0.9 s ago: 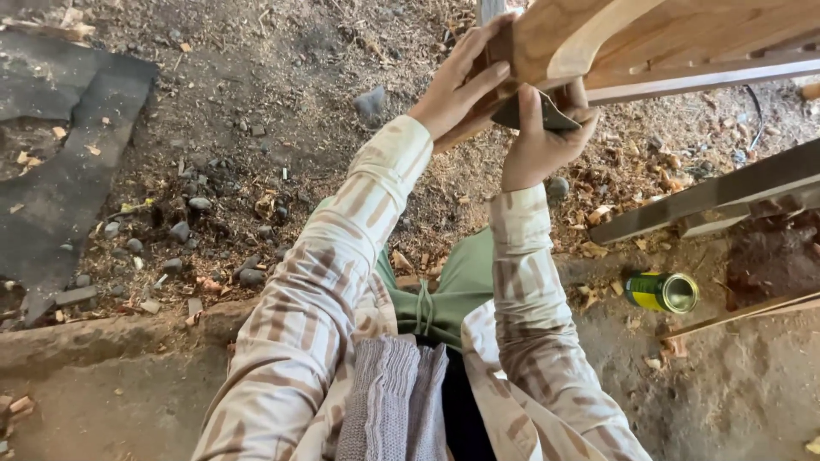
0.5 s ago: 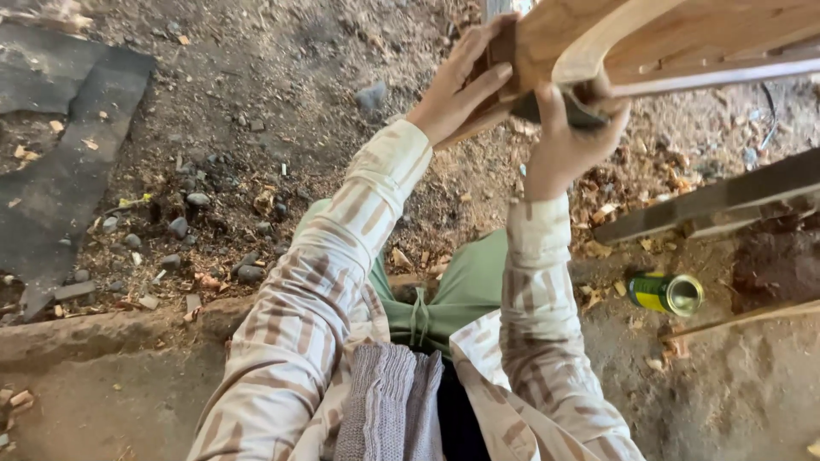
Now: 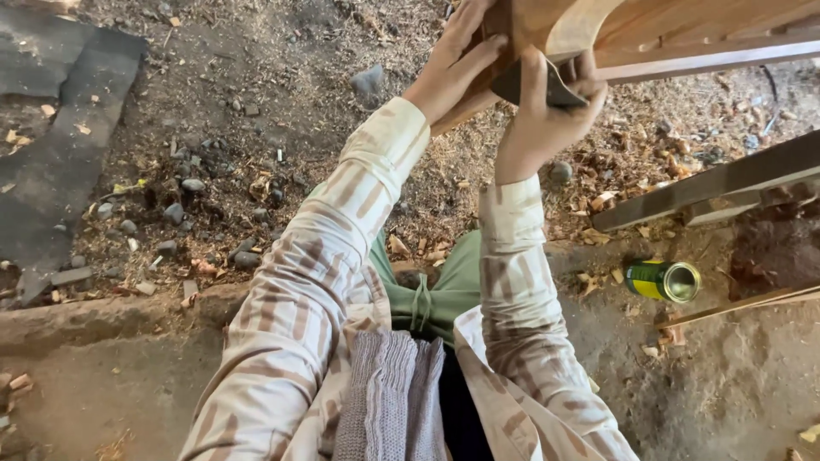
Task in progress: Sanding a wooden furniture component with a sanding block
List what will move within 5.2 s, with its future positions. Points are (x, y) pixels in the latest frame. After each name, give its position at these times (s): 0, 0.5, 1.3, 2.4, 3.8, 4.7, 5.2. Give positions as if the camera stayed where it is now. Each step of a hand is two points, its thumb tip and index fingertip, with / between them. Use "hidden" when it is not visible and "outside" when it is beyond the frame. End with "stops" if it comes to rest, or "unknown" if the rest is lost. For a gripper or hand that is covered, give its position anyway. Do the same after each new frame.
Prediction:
dark folded sandpaper: (538, 85) (519, 98) (537, 85) (512, 82) (565, 65) (594, 59) (568, 69)
left hand: (502, 39)/outside (494, 27)/outside (504, 56)/outside (521, 61)/(493, 55) (568, 39)/(528, 26) (576, 58)/outside (566, 59)/outside
right hand: (535, 55)/(569, 68) (495, 75)/(551, 58) (511, 60)/(566, 53) (518, 63)/(558, 43) (575, 48)/(594, 51) (591, 45)/(605, 58) (564, 57)/(576, 71)

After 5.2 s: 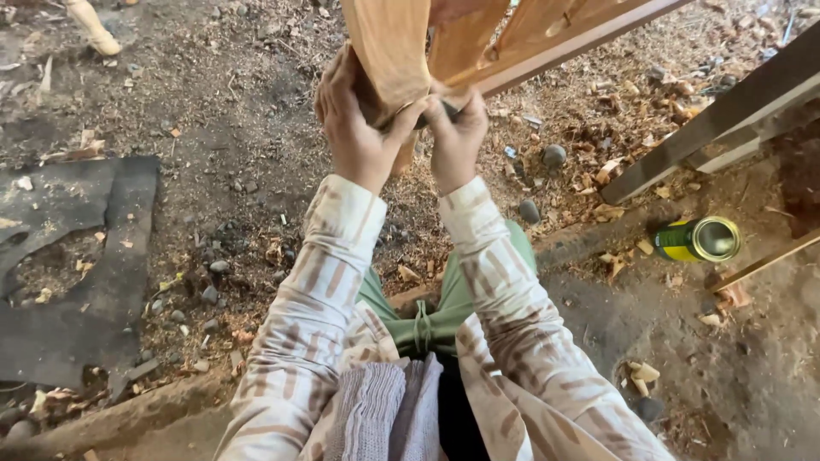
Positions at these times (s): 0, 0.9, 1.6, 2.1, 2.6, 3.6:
dark folded sandpaper: (429, 110) (426, 123) (415, 117) (416, 123) (445, 102) (343, 204)
left hand: (425, 102)/(350, 54) (412, 117)/(353, 56) (404, 107)/(355, 63) (409, 111)/(365, 74) (427, 77)/(365, 58) (333, 205)/(332, 206)
right hand: (424, 100)/(441, 108) (410, 116)/(430, 128) (416, 105)/(435, 127) (413, 112)/(434, 129) (440, 76)/(455, 83) (399, 99)/(469, 58)

